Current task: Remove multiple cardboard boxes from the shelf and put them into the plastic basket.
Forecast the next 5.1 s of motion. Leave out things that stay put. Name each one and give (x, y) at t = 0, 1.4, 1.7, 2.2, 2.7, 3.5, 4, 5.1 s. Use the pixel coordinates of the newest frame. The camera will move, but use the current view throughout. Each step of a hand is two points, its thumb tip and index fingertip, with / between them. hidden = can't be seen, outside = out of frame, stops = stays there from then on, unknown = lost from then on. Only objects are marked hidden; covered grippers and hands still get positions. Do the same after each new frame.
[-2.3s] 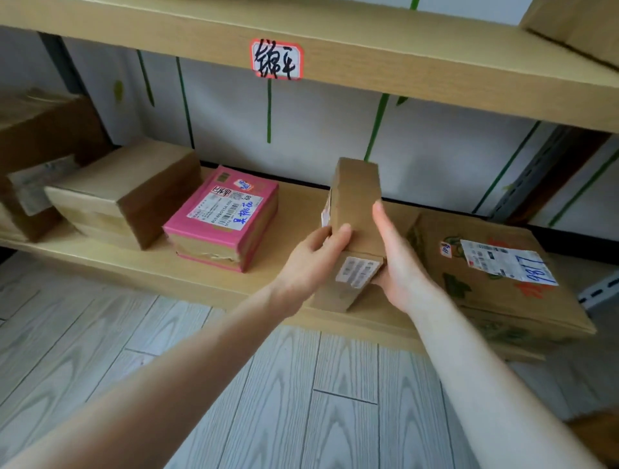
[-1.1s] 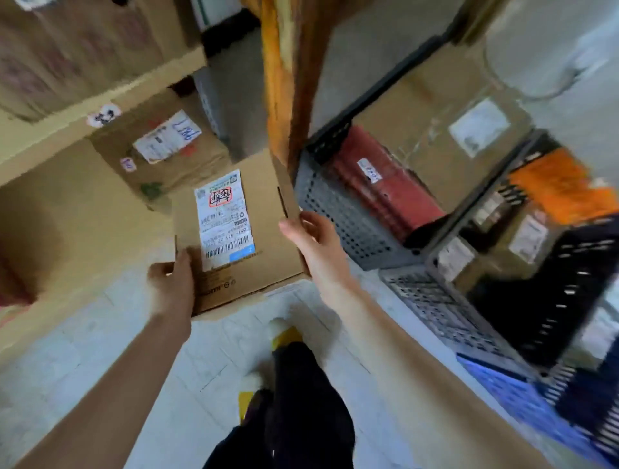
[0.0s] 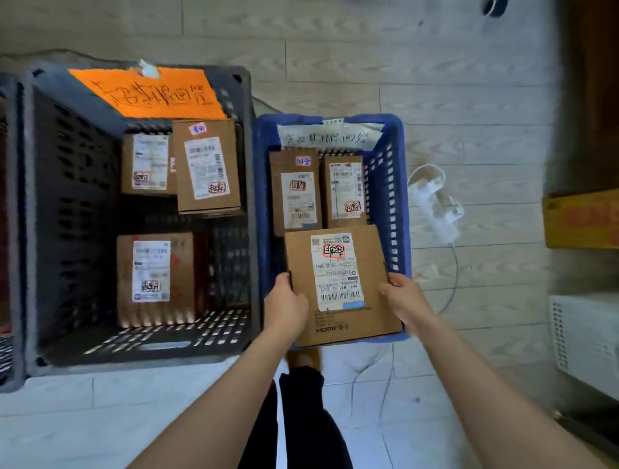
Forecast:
flat brown cardboard box with blue-cornered label: (339, 283) (300, 311) (300, 311) (300, 311) (300, 311) (300, 311) (300, 311) hidden
pink cardboard box: outside outside outside outside outside outside outside (314, 279)
right hand: (380, 285)/(370, 280) outside unknown

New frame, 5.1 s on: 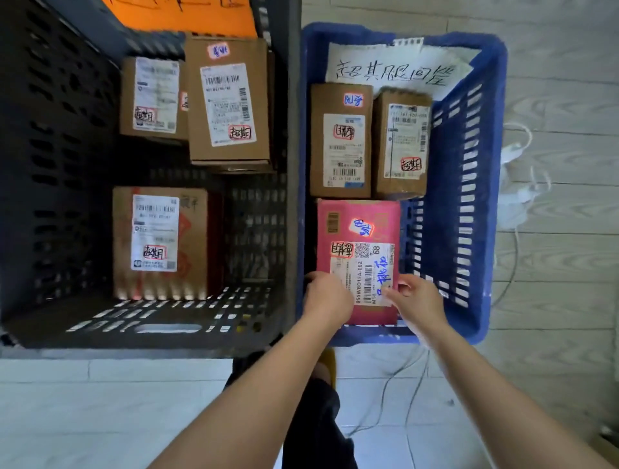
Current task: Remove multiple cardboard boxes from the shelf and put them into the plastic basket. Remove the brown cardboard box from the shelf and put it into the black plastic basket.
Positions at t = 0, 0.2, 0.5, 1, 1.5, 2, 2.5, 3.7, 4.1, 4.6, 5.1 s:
pink cardboard box: (358, 259) (352, 255) (349, 257) hidden hidden hidden hidden hidden (362, 235) stops
brown cardboard box with round logo and red-stamped label: outside outside outside outside outside outside outside outside outside hidden (1, 250)
left hand: (331, 285)/(326, 279) (326, 278)/(307, 273) (336, 299)/(331, 290) unknown
right hand: (382, 289)/(380, 285) (375, 282)/(373, 279) (370, 285)/(376, 277) outside outside outside outside outside outside outside (119, 261)/(144, 249)

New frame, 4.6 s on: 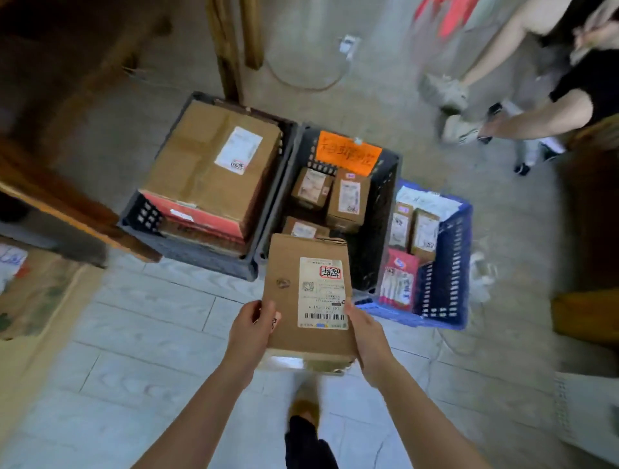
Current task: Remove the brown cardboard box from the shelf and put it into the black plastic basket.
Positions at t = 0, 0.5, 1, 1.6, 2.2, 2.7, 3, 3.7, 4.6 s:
brown cardboard box with round logo and red-stamped label: (309, 300) (345, 209) (358, 181) (347, 155) hidden hidden hidden hidden hidden
left hand: (270, 296)/(277, 304) (326, 213)/(317, 207) (345, 191)/(337, 190) (262, 184)/(267, 197) outside outside outside outside outside
right hand: (342, 303)/(330, 307) (362, 223)/(360, 224) (369, 198)/(370, 201) (307, 190)/(309, 195) outside outside outside outside outside

